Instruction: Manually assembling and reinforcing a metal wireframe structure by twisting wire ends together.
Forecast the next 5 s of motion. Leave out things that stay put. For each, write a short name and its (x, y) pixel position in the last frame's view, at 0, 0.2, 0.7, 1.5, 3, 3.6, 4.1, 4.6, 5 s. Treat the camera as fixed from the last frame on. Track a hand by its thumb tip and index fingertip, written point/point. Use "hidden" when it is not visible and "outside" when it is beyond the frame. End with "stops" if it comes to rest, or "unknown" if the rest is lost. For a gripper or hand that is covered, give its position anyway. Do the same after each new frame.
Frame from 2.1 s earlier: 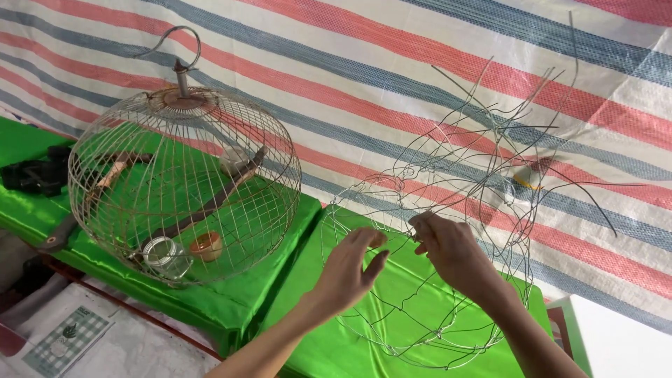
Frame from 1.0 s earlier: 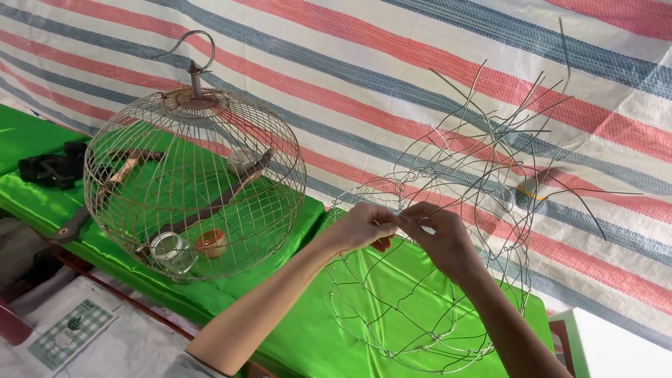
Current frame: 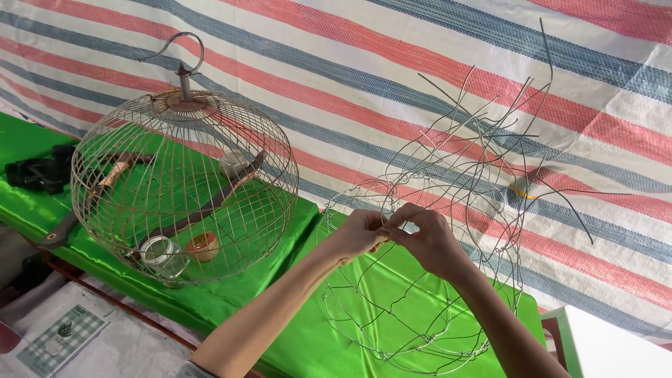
left hand: (390, 232)/(392, 237) (387, 230)/(393, 232) (396, 202)/(393, 221) (387, 246)/(382, 247) (391, 231)/(379, 248) (383, 223)/(373, 241) (382, 222)/(371, 241) (373, 228)/(377, 236) (365, 280)/(369, 253)
right hand: (387, 235)/(389, 232) (386, 235)/(387, 229) (402, 226)/(404, 222) (393, 234)/(399, 246) (387, 239)/(394, 236) (390, 233)/(388, 235) (387, 231)/(384, 236) (389, 227)/(386, 236) (389, 229)/(388, 240)

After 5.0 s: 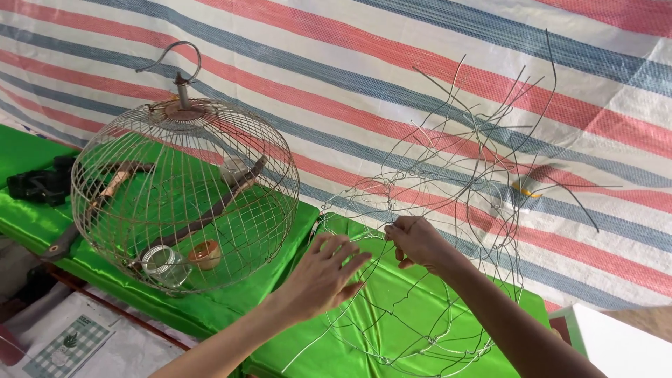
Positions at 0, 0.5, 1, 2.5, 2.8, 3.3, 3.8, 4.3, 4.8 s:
left hand: (364, 280)/(367, 253) (362, 277)/(362, 270) (358, 259)/(359, 256) (361, 226)/(359, 233) (351, 233)/(360, 237) (347, 246)/(356, 249) (350, 241)/(361, 231) (395, 224)/(398, 208) (386, 224)/(391, 209)
right hand: (387, 228)/(387, 240) (388, 227)/(380, 238) (390, 223)/(380, 225) (384, 216)/(376, 224) (385, 206)/(384, 224) (387, 204)/(386, 225) (397, 228)/(387, 217) (394, 239)/(382, 212) (398, 219)/(379, 214)

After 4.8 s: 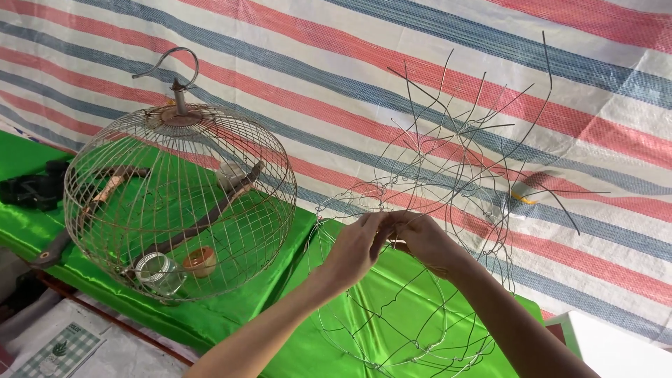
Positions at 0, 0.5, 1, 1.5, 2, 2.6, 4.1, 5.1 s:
left hand: (385, 233)/(389, 218) (384, 227)/(392, 221) (353, 247)/(354, 236) (344, 254)/(338, 265) (343, 257)/(341, 260) (338, 216)/(339, 203) (350, 215)/(335, 189) (373, 208)/(380, 196)
right hand: (396, 227)/(377, 222) (389, 219)/(384, 218) (388, 216)/(383, 221) (382, 209)/(379, 226) (387, 206)/(381, 226) (391, 200)/(382, 216) (388, 191)/(376, 205) (383, 195)/(376, 208)

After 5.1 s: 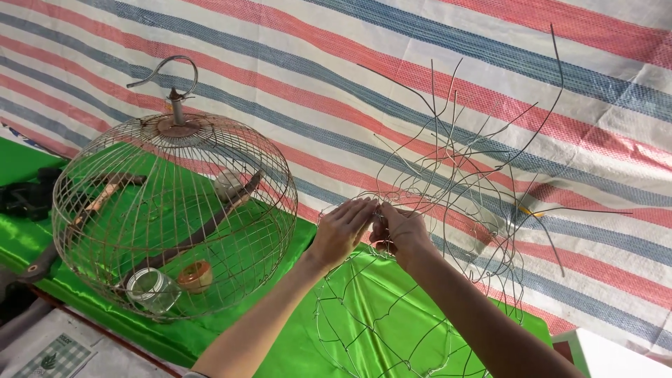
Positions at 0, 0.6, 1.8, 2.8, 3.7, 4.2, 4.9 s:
left hand: (374, 217)/(381, 205) (365, 216)/(367, 196) (324, 225)/(322, 200) (339, 214)/(323, 197) (344, 217)/(324, 194) (367, 253)/(370, 242) (371, 251)/(377, 247)
right hand: (384, 203)/(376, 216) (390, 199)/(377, 206) (376, 206)/(376, 214) (512, 260)/(524, 231) (540, 242)/(519, 222) (504, 293)/(501, 283) (422, 273)/(417, 254)

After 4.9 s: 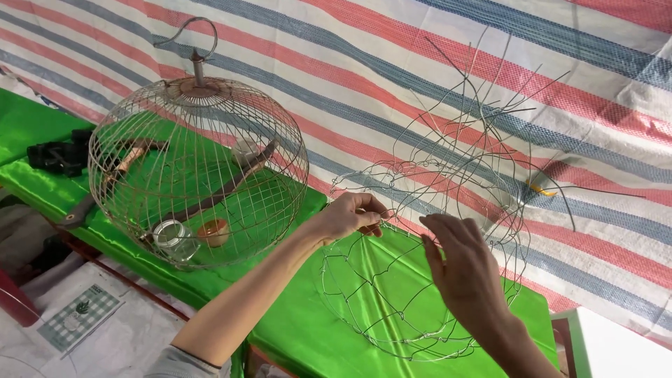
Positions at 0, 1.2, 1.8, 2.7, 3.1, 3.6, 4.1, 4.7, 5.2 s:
left hand: (379, 221)/(385, 217) (373, 205)/(380, 198) (380, 197)/(377, 212) (384, 187)/(370, 210) (379, 188)/(372, 210) (397, 191)/(389, 212) (393, 187)/(389, 198) (385, 232)/(381, 218) (374, 224)/(383, 217)
right hand: (424, 239)/(421, 220) (396, 207)/(404, 191) (384, 208)/(383, 213) (385, 203)/(379, 213) (377, 213)/(381, 210) (404, 214)/(402, 197) (393, 216)/(391, 202) (466, 222)/(455, 208) (469, 250)/(457, 236)

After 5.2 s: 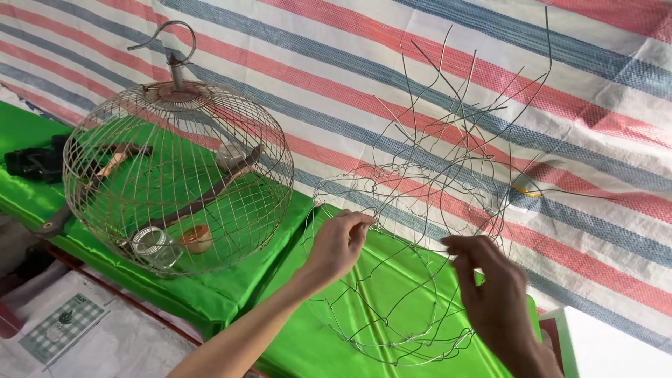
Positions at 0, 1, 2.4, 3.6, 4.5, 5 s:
left hand: (364, 230)/(373, 223) (373, 222)/(378, 210) (372, 230)/(386, 212) (372, 228)/(382, 223) (368, 228)/(381, 219) (365, 230)/(378, 217)
right hand: (458, 256)/(447, 242) (398, 209)/(388, 216) (388, 229)/(390, 237) (380, 226)/(386, 226) (381, 233)/(386, 226) (385, 228)/(384, 232)

